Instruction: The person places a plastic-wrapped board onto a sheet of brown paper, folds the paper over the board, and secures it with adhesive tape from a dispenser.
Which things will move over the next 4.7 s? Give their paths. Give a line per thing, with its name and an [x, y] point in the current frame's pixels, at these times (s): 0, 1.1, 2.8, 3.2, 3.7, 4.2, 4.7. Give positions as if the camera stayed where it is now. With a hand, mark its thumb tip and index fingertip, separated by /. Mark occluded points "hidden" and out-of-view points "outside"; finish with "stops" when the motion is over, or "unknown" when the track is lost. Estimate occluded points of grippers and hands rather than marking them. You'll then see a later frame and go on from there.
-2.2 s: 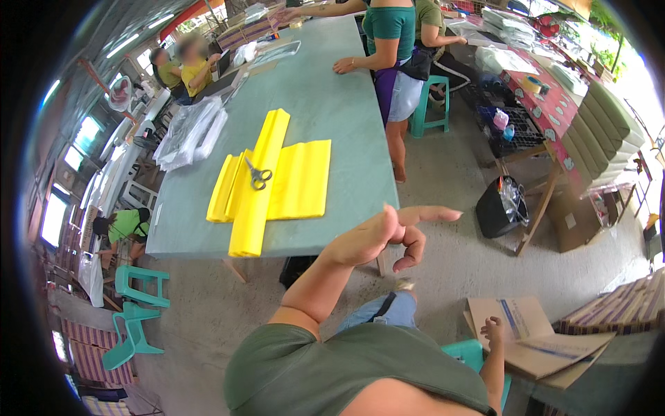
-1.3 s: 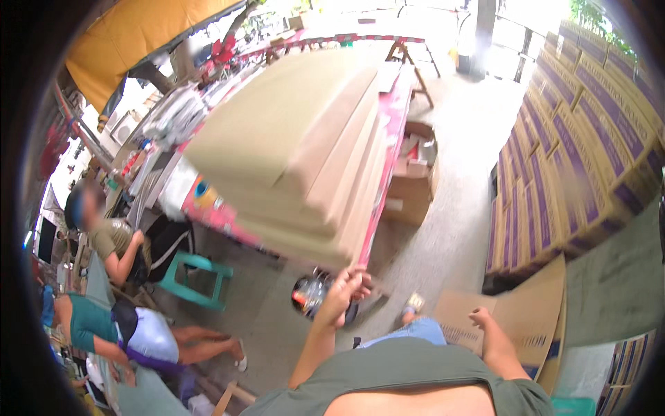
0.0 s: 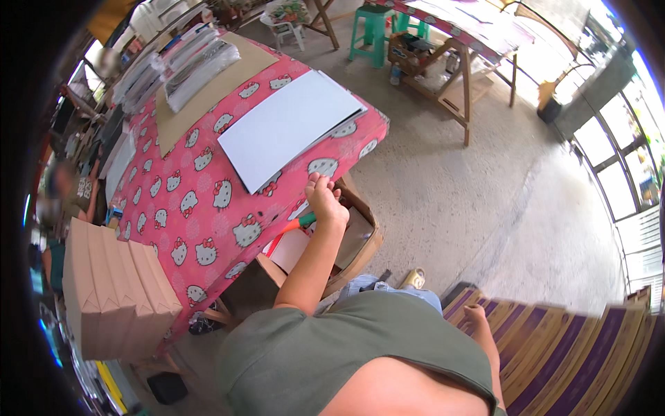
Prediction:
left hand: [327, 175]/[320, 171] [320, 83]/[303, 97] [220, 70]/[230, 77] [218, 64]/[225, 73] [225, 61]/[228, 75] [229, 63]/[233, 76] [231, 65]/[228, 78]
right hand: [463, 305]/[466, 306] [407, 98]/[405, 95] [204, 53]/[210, 67] [208, 55]/[210, 67] [216, 54]/[219, 62] [217, 51]/[218, 62] [215, 45]/[213, 52]

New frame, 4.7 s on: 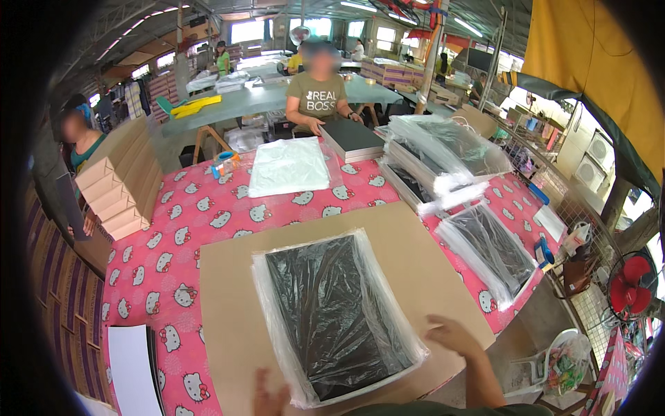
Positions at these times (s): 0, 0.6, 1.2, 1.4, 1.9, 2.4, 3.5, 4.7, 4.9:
plastic-wrapped black board stack: [335, 315] [335, 315] [335, 315] [335, 315] [335, 315] [335, 315] [339, 306] [350, 321] [365, 337]
brown wrapping paper sheet: [338, 315] [340, 313] [345, 318] [364, 317] [343, 319] [356, 322] [339, 312] [330, 322] [335, 322]
left hand: [274, 381]/[261, 368] outside/[226, 414] [258, 415]/outside [343, 400]/[335, 394] [389, 392]/[375, 370] outside outside stops
right hand: [424, 333]/[430, 319] [481, 312]/[489, 301] [489, 298]/[495, 299] [476, 310]/[478, 309] [347, 390]/[355, 387] [497, 317]/[499, 321] [269, 340]/[267, 330] [285, 336]/[280, 330] [284, 340]/[283, 332]

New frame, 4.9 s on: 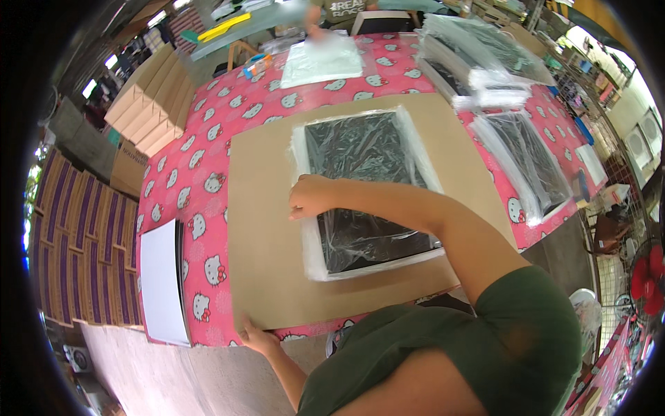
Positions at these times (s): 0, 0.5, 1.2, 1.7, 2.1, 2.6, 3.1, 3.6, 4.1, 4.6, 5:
plastic-wrapped black board stack: [369, 190] [450, 214] [450, 214] hidden hidden hidden hidden hidden hidden hidden hidden
brown wrapping paper sheet: [359, 208] [376, 197] [389, 198] [363, 197] [372, 189] [358, 199] [364, 194] [353, 204] [347, 210] [351, 196] [346, 190]
left hand: [243, 316]/[242, 312] [269, 297]/[259, 278] [403, 290]/[402, 267] [405, 300]/[405, 282] [274, 178]/[272, 175] [276, 186]/[288, 176] [283, 184]/[286, 174] [312, 209]/[297, 187] [348, 217]/[339, 188] [362, 229]/[355, 197] [364, 223]/[356, 190]
right hand: [300, 214]/[300, 207] [489, 216]/[504, 211] [507, 206]/[510, 206] [362, 261]/[368, 253] [420, 153]/[427, 150] [380, 145]/[377, 140] [390, 146]/[384, 146] [356, 195]/[369, 157] [350, 206]/[361, 212] [342, 220]/[357, 229] [346, 218]/[363, 228]

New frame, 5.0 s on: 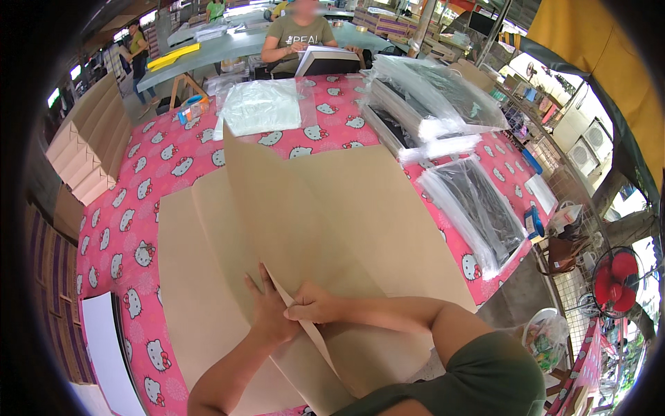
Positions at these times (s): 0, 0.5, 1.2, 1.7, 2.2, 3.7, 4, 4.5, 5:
brown wrapping paper sheet: [286, 276] [281, 287] [285, 278] [285, 279] [301, 284] [291, 265] [282, 277] [282, 289] [292, 287]
blue tape dispenser: [534, 223] [534, 223] [534, 223] [534, 223] [534, 223] [543, 238] [457, 246] [252, 286] [231, 264]
left hand: [308, 309]/[296, 272] [233, 301]/[233, 285] [277, 299]/[258, 265] [296, 303]/[285, 267] [229, 228]/[219, 231] [222, 238]/[211, 222] [242, 231]/[232, 217] [248, 231]/[239, 216] [247, 216]/[250, 209]
right hand: [288, 311]/[309, 320] [286, 307]/[300, 313] [278, 309]/[293, 316] [277, 315]/[291, 320] [267, 313]/[257, 297] [538, 225]/[546, 222] [456, 256]/[479, 229] [255, 307]/[272, 271] [227, 265]/[243, 233]

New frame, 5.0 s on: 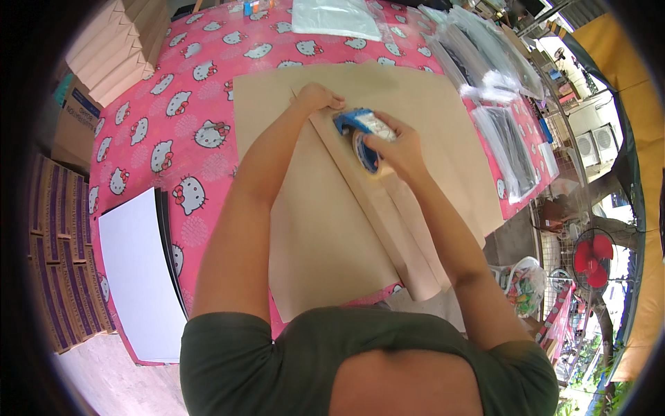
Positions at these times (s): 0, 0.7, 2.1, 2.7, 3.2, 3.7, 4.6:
brown wrapping paper sheet: [374, 177] [382, 174] [401, 172] [390, 179] [372, 156] [379, 158] [380, 164]
blue tape dispenser: [367, 138] [451, 254] [488, 183] stops
left hand: [343, 105]/[342, 101] [352, 104]/[350, 100] [364, 204]/[348, 192] [342, 233]/[329, 231] [313, 145]/[303, 156] [331, 216]/[316, 195] [390, 202]/[395, 176]
right hand: [372, 137]/[380, 114] [439, 239]/[440, 228] [439, 175]/[436, 178] [437, 217]/[436, 216] [415, 140]/[418, 146] [437, 216]/[426, 196] [389, 249]/[394, 234]

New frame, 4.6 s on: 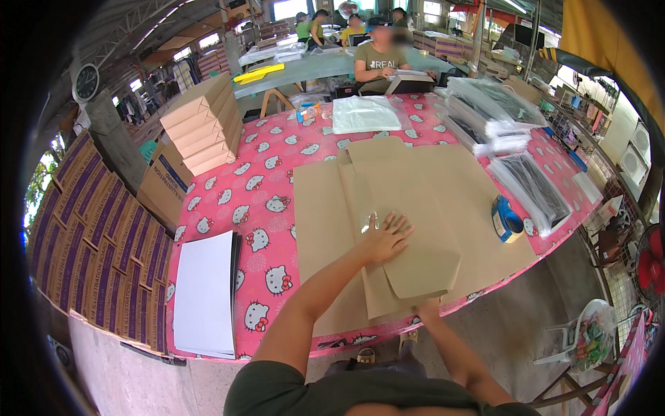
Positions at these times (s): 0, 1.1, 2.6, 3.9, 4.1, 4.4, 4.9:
left hand: [405, 246]/[409, 226] [394, 270]/[402, 243] [370, 296]/[378, 296] [403, 260]/[391, 241] [408, 270]/[399, 247] [389, 285]/[387, 251] [398, 281]/[392, 241]
right hand: [414, 291]/[420, 279] [365, 321]/[374, 297] [460, 272]/[454, 281] [424, 269]/[419, 245] [424, 276]/[420, 244] [408, 280]/[400, 240] [426, 274]/[415, 242]

